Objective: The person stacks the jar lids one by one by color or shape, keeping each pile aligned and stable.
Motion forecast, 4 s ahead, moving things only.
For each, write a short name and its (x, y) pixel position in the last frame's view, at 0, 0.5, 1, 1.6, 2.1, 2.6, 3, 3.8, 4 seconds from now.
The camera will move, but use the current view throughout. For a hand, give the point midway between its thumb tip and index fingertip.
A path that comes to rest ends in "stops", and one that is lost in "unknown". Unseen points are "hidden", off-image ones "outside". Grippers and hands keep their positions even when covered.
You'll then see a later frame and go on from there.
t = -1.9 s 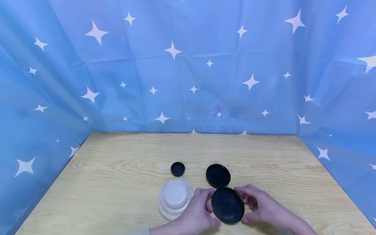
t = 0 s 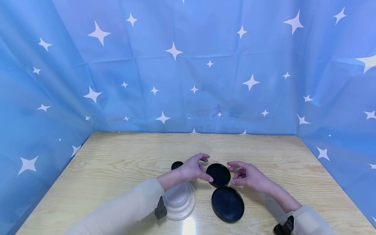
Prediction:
medium black jar lid: (219, 176) (218, 175) (217, 173) (217, 172) (217, 171) (219, 172) (222, 178) (225, 193) (225, 195)
left hand: (216, 168) (215, 170) (214, 171) (215, 171) (215, 170) (217, 171) (219, 177) (222, 191) (222, 194)
right hand: (233, 172) (231, 174) (230, 173) (229, 172) (230, 172) (233, 172) (235, 179) (239, 192) (239, 194)

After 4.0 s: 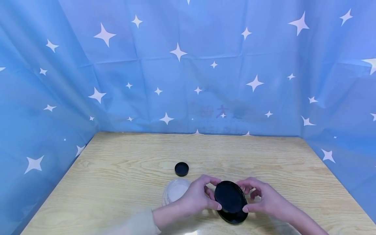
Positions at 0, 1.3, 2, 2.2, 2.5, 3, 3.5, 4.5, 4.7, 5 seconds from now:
medium black jar lid: (230, 196) (231, 200) (232, 203) (232, 204) (232, 201) stops
left hand: (226, 195) (228, 199) (229, 201) (229, 202) (228, 200) (227, 198) (223, 188) (172, 156) (171, 156) (173, 158)
right hand: (244, 196) (245, 200) (246, 201) (246, 201) (244, 199) (245, 197) (239, 187) (198, 159) (196, 159) (193, 163)

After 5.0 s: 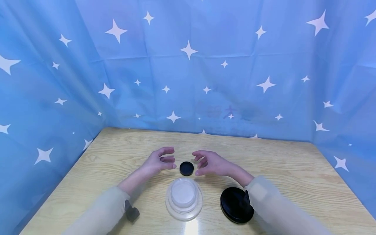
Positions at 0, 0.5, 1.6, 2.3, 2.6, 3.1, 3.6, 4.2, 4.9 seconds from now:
small black jar lid: (186, 168) (186, 168) (186, 168) (186, 167) (188, 167) (197, 167) (211, 172) (223, 183) (232, 194)
left hand: (179, 157) (184, 163) (186, 168) (188, 168) (189, 168) (198, 168) (211, 172) (223, 184) (232, 194)
right hand: (199, 163) (197, 166) (195, 169) (195, 169) (196, 168) (206, 168) (220, 172) (232, 183) (240, 194)

